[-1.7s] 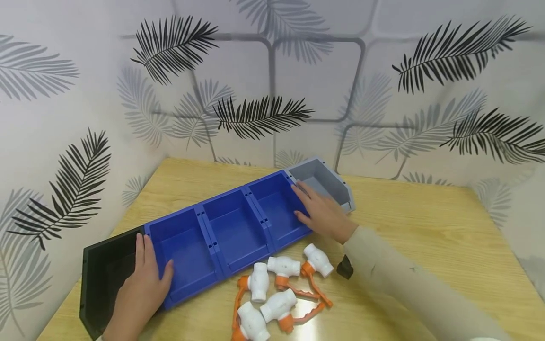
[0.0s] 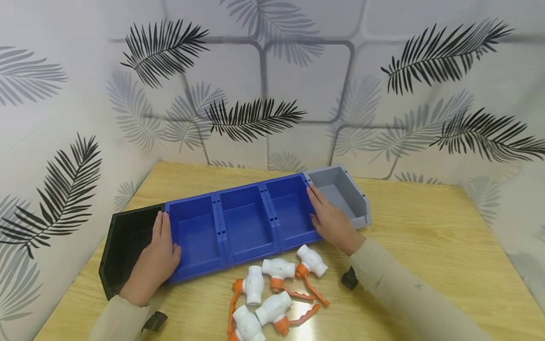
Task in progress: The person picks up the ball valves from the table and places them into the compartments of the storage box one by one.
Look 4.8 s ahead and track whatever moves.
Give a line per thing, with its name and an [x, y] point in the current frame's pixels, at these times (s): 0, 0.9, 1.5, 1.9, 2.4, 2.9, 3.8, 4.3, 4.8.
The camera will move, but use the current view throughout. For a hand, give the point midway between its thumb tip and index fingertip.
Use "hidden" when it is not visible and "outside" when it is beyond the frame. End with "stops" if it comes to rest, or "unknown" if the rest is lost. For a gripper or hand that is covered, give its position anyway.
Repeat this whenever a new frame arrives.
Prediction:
black, blue and gray five-compartment storage box: [246, 223] [268, 214] [282, 209] [288, 207] [293, 203] [293, 199] stops
left hand: [181, 223] [207, 204] [223, 194] [229, 191] [234, 187] [236, 183] stops
right hand: [309, 199] [329, 200] [344, 201] [349, 201] [353, 199] [353, 195] stops

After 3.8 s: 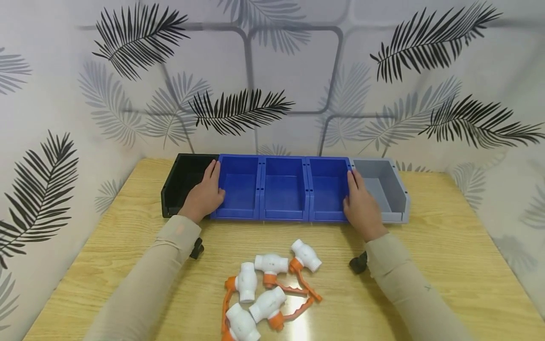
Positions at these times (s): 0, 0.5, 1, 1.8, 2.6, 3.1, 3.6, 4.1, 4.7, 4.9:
left hand: [226, 174] [226, 175] [226, 175] [206, 153] [172, 158] [171, 160] stops
right hand: [343, 183] [343, 183] [343, 183] [341, 193] [323, 270] [309, 283] [305, 281] [304, 277] stops

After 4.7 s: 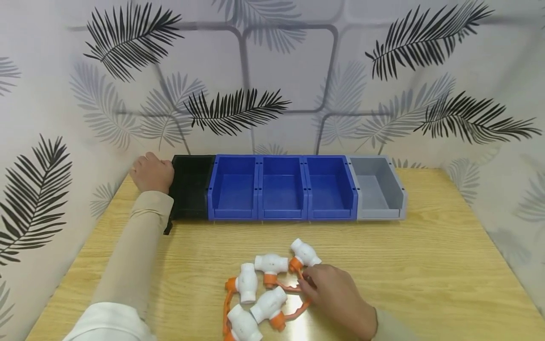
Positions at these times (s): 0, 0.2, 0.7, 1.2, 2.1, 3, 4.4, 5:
white ball valve with orange handle: [302, 258] [304, 257] [307, 255] [311, 248] [315, 248] [354, 225] [373, 186] [366, 185]
right hand: [304, 275] [306, 274] [312, 267] [313, 258] [323, 258] [357, 240] [367, 199] [359, 196]

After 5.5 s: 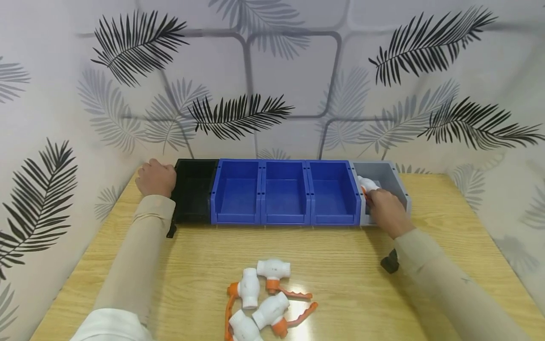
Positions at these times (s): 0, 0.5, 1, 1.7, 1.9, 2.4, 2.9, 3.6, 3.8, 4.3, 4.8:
right hand: [362, 199] [362, 198] [361, 197] [362, 195] [363, 196] [363, 198] [361, 199] [369, 201] [370, 211] [345, 250] [316, 288]

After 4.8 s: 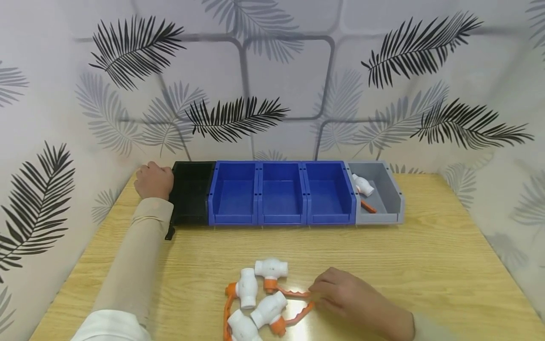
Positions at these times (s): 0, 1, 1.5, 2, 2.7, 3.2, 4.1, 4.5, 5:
white ball valve with orange handle: [272, 313] [271, 314] [271, 314] [271, 314] [271, 313] [270, 312] [269, 301] [288, 266] [320, 234]
right hand: [312, 286] [294, 315] [294, 315] [296, 316] [296, 314] [294, 311] [294, 303] [307, 277] [329, 250]

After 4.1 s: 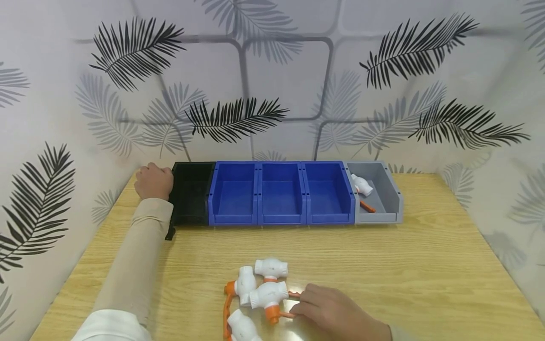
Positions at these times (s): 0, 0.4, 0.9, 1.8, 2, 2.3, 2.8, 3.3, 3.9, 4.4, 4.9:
white ball valve with orange handle: [269, 300] [288, 266] [319, 234] [330, 207] [328, 201] [325, 193] [319, 188] stops
right hand: [294, 302] [307, 276] [328, 250] [331, 223] [328, 217] [324, 207] [319, 201] [317, 199] stops

